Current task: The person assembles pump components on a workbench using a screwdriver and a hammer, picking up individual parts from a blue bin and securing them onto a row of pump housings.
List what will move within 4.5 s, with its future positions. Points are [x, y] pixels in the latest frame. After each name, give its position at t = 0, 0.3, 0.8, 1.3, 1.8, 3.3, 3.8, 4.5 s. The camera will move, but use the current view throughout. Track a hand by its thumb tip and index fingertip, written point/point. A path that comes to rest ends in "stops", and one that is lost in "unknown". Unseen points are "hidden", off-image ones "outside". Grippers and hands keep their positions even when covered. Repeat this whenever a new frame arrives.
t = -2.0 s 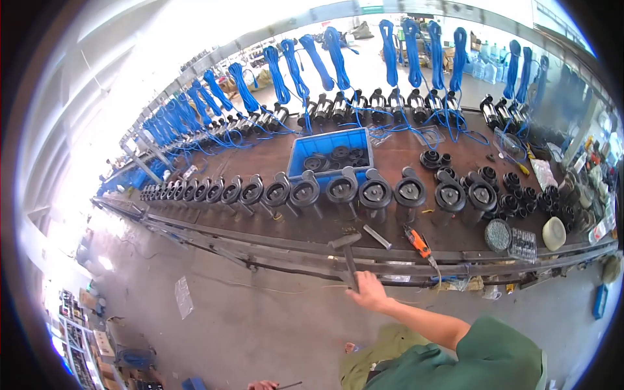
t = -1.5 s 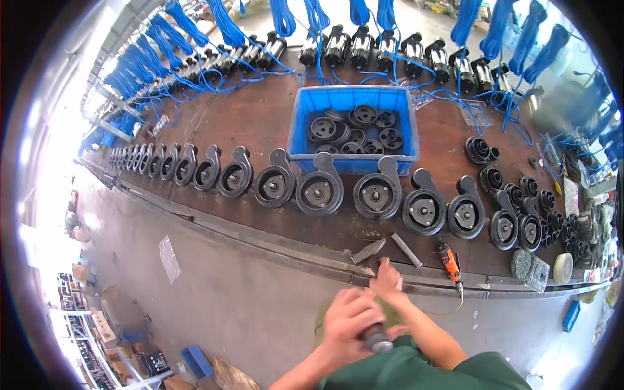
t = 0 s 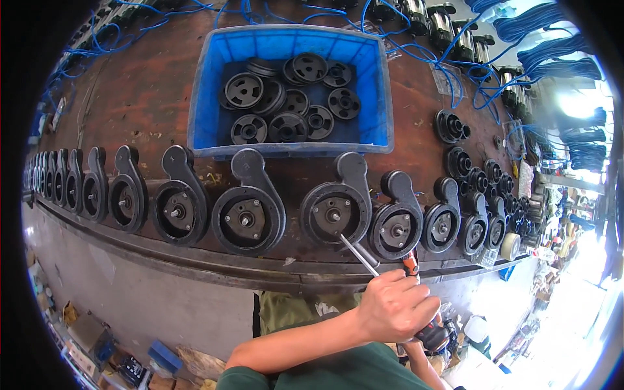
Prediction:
steel hammer with dark handle: hidden hidden [508, 332] [522, 311] [506, 286] [520, 201] [524, 172] [510, 187]
screwdriver with black and red handle: [405, 307] [402, 295] [412, 277] [416, 270] [412, 261] [425, 223] [418, 214] [423, 224]
left hand: [429, 313]/[419, 307] [429, 301]/[418, 300] [437, 272]/[422, 282] [436, 272]/[429, 274] [430, 266]/[428, 259] [440, 222]/[443, 213] [432, 212]/[435, 203] [438, 221]/[439, 214]
right hand: [384, 318]/[387, 316] [391, 325]/[393, 323] [500, 355]/[481, 343] [488, 323]/[501, 307] [476, 315]/[490, 293] [512, 223]/[522, 193] [504, 206]/[508, 179] [498, 215]/[497, 196]

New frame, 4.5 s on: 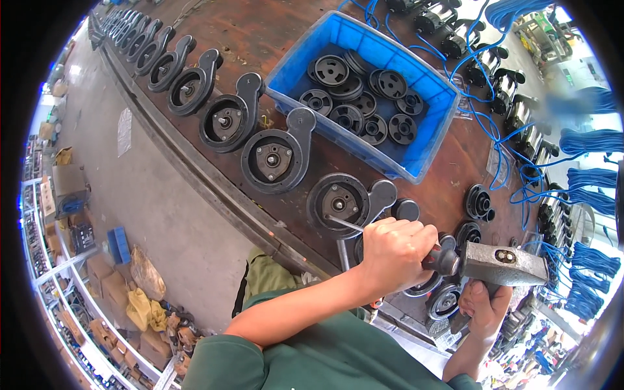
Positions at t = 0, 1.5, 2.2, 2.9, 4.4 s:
steel hammer with dark handle: [500, 268] [326, 290] [307, 265] [292, 245] [292, 245]
screwdriver with black and red handle: [409, 249] [315, 235] [321, 216] [332, 211] [370, 287]
left hand: [423, 255]/[427, 246] [343, 262]/[336, 223] [315, 237]/[340, 230] [313, 229]/[331, 221] [388, 297]/[383, 287]
right hand: [477, 283]/[485, 269] [326, 305]/[336, 297] [326, 251]/[364, 241] [341, 291]/[320, 266] [365, 321]/[391, 295]

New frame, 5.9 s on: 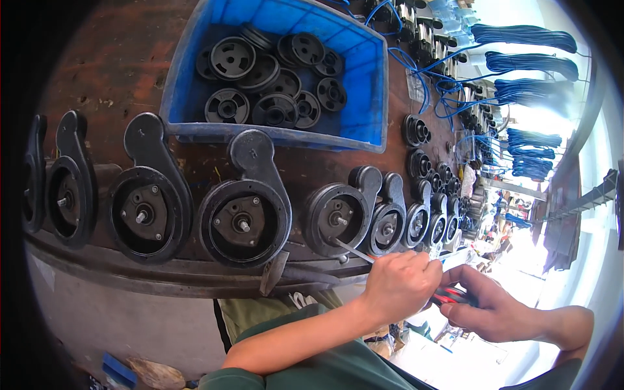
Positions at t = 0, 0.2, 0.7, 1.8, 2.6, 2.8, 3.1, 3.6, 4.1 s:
screwdriver with black and red handle: [419, 285] [420, 285] [396, 276] [403, 289] [406, 281] [403, 281] [403, 283] [404, 278] [422, 286]
left hand: [429, 279]/[424, 277] [429, 279]/[424, 277] [410, 265]/[392, 271] [414, 263]/[398, 279] [414, 258]/[401, 271] [411, 257]/[399, 271] [410, 261]/[399, 272] [410, 256]/[400, 267] [456, 277]/[443, 284]
right hand: [442, 310]/[442, 291] [443, 309]/[442, 290] [426, 300]/[422, 290] [419, 321]/[419, 289] [429, 307]/[418, 275] [431, 307]/[419, 275] [430, 309]/[417, 276] [440, 290]/[431, 255] [457, 305]/[468, 279]

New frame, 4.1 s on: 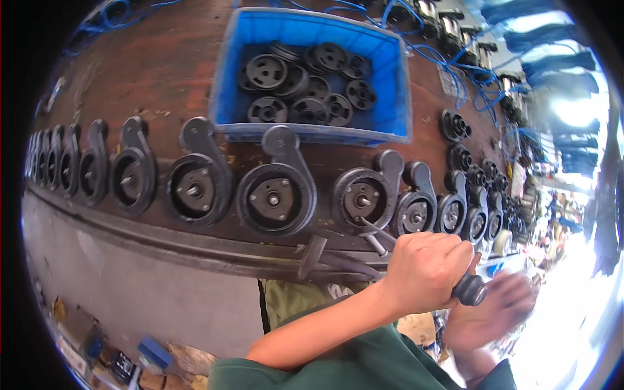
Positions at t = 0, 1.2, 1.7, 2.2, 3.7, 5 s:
steel hammer with dark handle: [327, 259] hidden hidden [582, 319] [549, 276] [519, 273]
screwdriver with black and red handle: [434, 267] [440, 240] [445, 247] [443, 251] [442, 259] [444, 246]
left hand: [472, 261]/[455, 266] [458, 244]/[457, 240] [458, 250]/[460, 247] [455, 256]/[458, 252] [458, 264]/[459, 260] [458, 251]/[460, 247]

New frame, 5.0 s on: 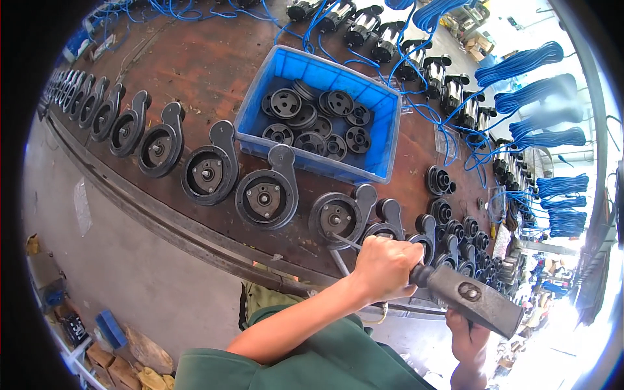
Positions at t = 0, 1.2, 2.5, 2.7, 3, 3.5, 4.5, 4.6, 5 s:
steel hammer with dark handle: [473, 301] [483, 248] [484, 225] [527, 207] [496, 204] [483, 213] [472, 214] [472, 214] [486, 203]
screwdriver with black and red handle: [397, 264] [399, 257] [406, 223] [403, 223] [381, 219] [409, 230] [411, 230] [410, 230] [405, 227]
left hand: [410, 272]/[411, 266] [417, 261]/[414, 257] [416, 222]/[417, 214] [415, 222]/[414, 215] [394, 216]/[395, 209] [429, 222]/[425, 225] [424, 216]/[420, 222] [425, 214]/[419, 222] [419, 205]/[411, 220]
right hand: [453, 323]/[460, 305] [476, 263]/[462, 264] [477, 241]/[463, 244] [518, 225]/[506, 229] [491, 220]/[480, 224] [482, 228]/[469, 234] [470, 228]/[459, 236] [470, 229]/[459, 236] [483, 223]/[468, 224]

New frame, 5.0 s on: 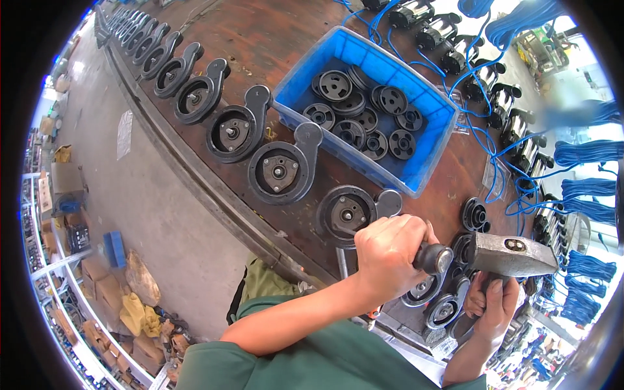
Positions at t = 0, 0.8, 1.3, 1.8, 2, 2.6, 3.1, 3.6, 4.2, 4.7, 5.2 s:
steel hammer with dark handle: [509, 259] [605, 255] [494, 249] [463, 244] [468, 241] [300, 260] stops
screwdriver with black and red handle: [409, 253] [414, 237] [391, 229] [413, 214] [388, 175] [347, 174] [336, 180] [357, 181] [374, 276] [360, 277] [370, 286]
metal socket tube: [342, 263] [342, 263] [342, 263] [342, 263] [342, 263] [342, 263] [349, 269] [350, 275] [338, 263] stops
left hand: [435, 233]/[418, 247] [430, 235]/[427, 231] [410, 218]/[400, 218] [427, 220]/[417, 209] [419, 193]/[395, 193] [385, 175]/[361, 179] [380, 188]/[357, 186] [394, 189]/[374, 190] [394, 290]/[385, 275] [376, 284]/[366, 272] [388, 291]/[374, 281]
right hand: [498, 280]/[482, 275] [605, 283]/[590, 276] [473, 272]/[468, 268] [432, 263]/[436, 254] [441, 259]/[439, 254] [298, 270]/[306, 257] [347, 268]/[354, 263] [368, 289]/[375, 281] [364, 286]/[389, 297] [350, 284]/[368, 286] [364, 297]/[380, 291]

